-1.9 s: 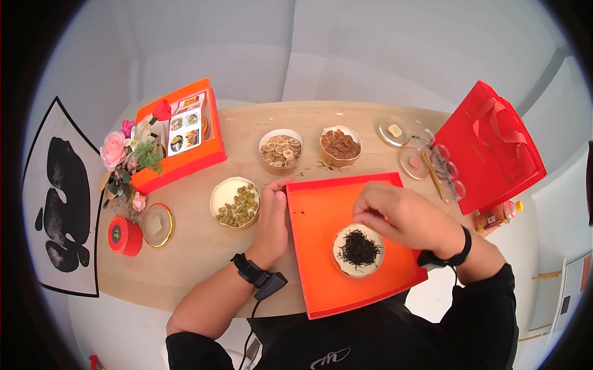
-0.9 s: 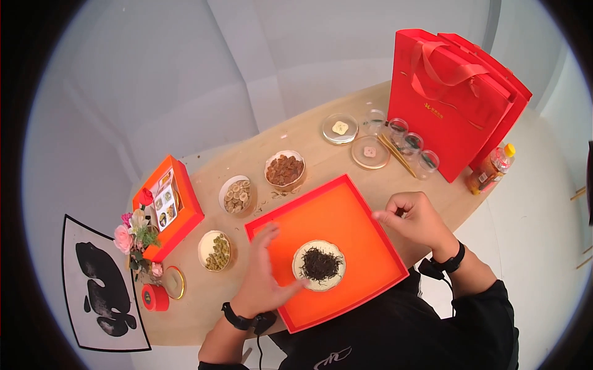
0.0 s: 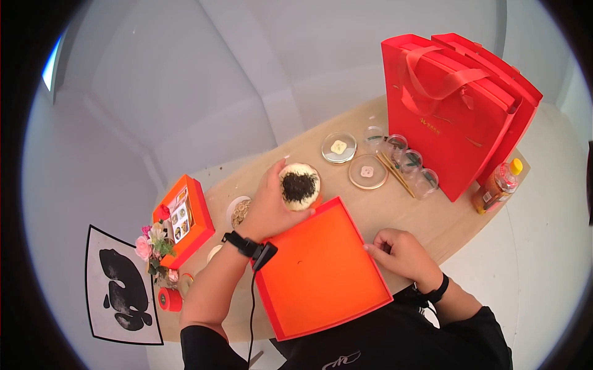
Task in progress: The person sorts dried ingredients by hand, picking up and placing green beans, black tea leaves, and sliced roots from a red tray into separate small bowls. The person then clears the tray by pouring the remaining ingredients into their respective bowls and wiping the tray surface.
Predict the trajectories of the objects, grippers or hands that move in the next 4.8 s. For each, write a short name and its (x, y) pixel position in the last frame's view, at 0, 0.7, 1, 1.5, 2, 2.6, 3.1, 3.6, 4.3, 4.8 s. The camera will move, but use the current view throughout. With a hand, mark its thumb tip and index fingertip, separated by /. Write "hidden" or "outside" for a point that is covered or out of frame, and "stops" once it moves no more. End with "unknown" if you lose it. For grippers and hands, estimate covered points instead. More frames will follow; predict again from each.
bowl of black tea leaves: (299, 187) (321, 172) (325, 176) (324, 177) (323, 176) (318, 178) stops
red and orange square tray: (319, 270) (319, 270) (319, 270) (319, 270) (319, 270) (319, 271) (341, 247) (314, 222) (288, 193) (306, 170)
left hand: (311, 213)/(284, 162) (330, 191)/(310, 152) (333, 195)/(314, 156) (323, 195)/(318, 165) (315, 197)/(310, 170) (254, 256)/(246, 234) (264, 251)/(263, 245) (277, 264)/(278, 263) (269, 257)/(271, 255) (255, 254)/(258, 248)
right hand: (367, 249)/(380, 253) (369, 250)/(381, 253) (370, 251)/(381, 252) (369, 251)/(380, 252) (368, 251)/(379, 253) (381, 294)/(399, 293) (385, 223)/(402, 221) (237, 242)/(261, 155) (238, 218)/(246, 158) (335, 184)/(337, 156)

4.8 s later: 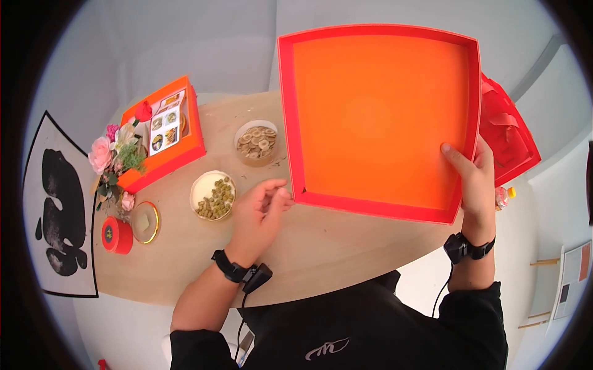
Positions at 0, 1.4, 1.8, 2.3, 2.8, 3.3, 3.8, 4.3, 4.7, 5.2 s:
red and orange square tray: (382, 120) (379, 108) (381, 104) (382, 109) (419, 101) (419, 101) (304, 155) (204, 275) (203, 294) (263, 245)
bowl of green beans: (213, 195) (213, 195) (213, 195) (213, 195) (213, 195) (213, 198) (231, 187) stops
left hand: (284, 192)/(286, 186) (285, 194)/(288, 191) (285, 195)/(289, 190) (285, 195)/(289, 191) (283, 197)/(286, 189) (222, 213)/(189, 186) (211, 225)/(191, 202) (183, 338)/(165, 312) (183, 349)/(173, 329) (212, 331)/(174, 274)
right hand: (445, 144)/(443, 123) (449, 158)/(450, 133) (446, 153)/(455, 132) (445, 154)/(459, 132) (471, 149)/(478, 136) (471, 145)/(474, 131) (387, 178)/(372, 159) (247, 261)/(236, 246) (236, 285)/(229, 276) (338, 224)/(319, 213)

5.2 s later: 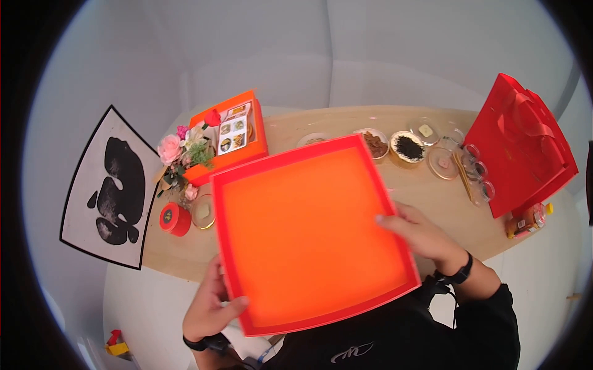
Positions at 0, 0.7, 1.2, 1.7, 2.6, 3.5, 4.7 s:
red and orange square tray: (310, 236) (383, 233) (378, 228) stops
left hand: (248, 299)/(228, 249) (331, 269)/(325, 230) (328, 259)/(319, 228) (279, 160)/(275, 150) (275, 170)/(283, 165) (267, 166)/(284, 167) (267, 165)/(283, 167)
right hand: (376, 220)/(362, 212) (440, 225)/(439, 228) (432, 220)/(439, 226) (427, 158)/(431, 145) (429, 165)/(427, 156) (424, 169)/(426, 157) (430, 165)/(436, 155)

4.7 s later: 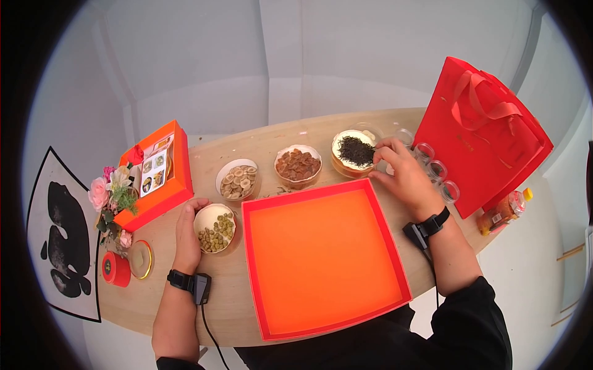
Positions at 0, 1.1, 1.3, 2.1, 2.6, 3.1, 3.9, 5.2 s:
bowl of black tea leaves: (355, 153) (320, 231) stops
left hand: (186, 204)/(206, 203) (187, 204)/(206, 202) (187, 204)/(206, 202) (185, 203)/(204, 202) (186, 203)/(206, 202) (186, 204)/(206, 202) (196, 209)/(209, 205) (213, 223)/(221, 212)
right hand: (374, 176)/(380, 163) (354, 240)/(354, 230) (354, 240)/(352, 230) (356, 241)/(350, 228) (356, 239)/(351, 228) (356, 241)/(352, 224) (353, 246)/(355, 219) (353, 243)/(355, 217)

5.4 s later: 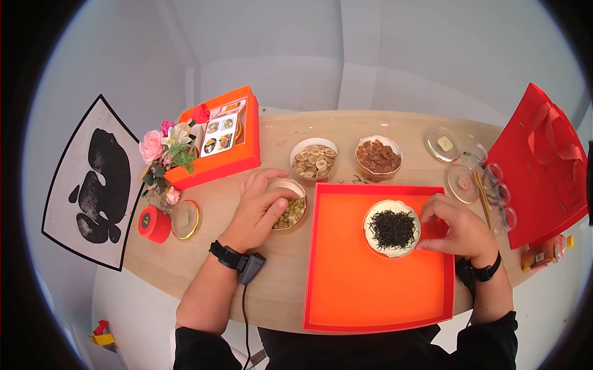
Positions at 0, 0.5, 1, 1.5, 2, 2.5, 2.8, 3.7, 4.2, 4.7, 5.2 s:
left hand: (286, 203)/(293, 193) (278, 196)/(285, 196) (274, 193)/(282, 198) (269, 192)/(275, 198) (271, 207)/(273, 198) (268, 188)/(268, 188) (265, 207)/(269, 197) (267, 193)/(267, 185) (269, 210)/(272, 200) (272, 208)/(274, 200) (245, 207)/(253, 197)

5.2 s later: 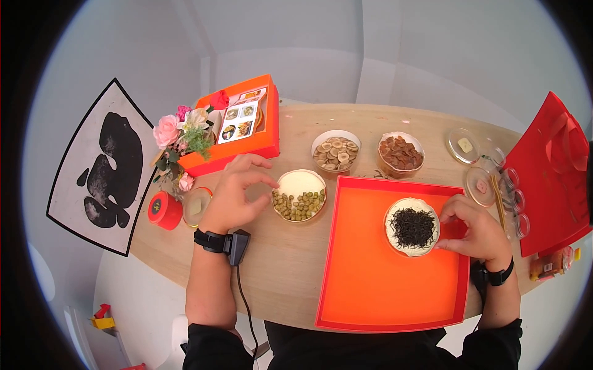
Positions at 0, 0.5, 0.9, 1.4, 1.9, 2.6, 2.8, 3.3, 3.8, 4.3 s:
single green bean: hidden (274, 196) (276, 174) (286, 176) (283, 173) (280, 172) (281, 172) (289, 183) hidden hidden
left hand: (263, 197)/(272, 187) (266, 199)/(271, 193) (270, 176)/(276, 174) (281, 179)/(281, 172) (278, 176)/(278, 171) (275, 174)/(276, 169) (276, 174)/(277, 170) (284, 185)/(284, 178) (293, 199)/(296, 191) (297, 201)/(298, 194)

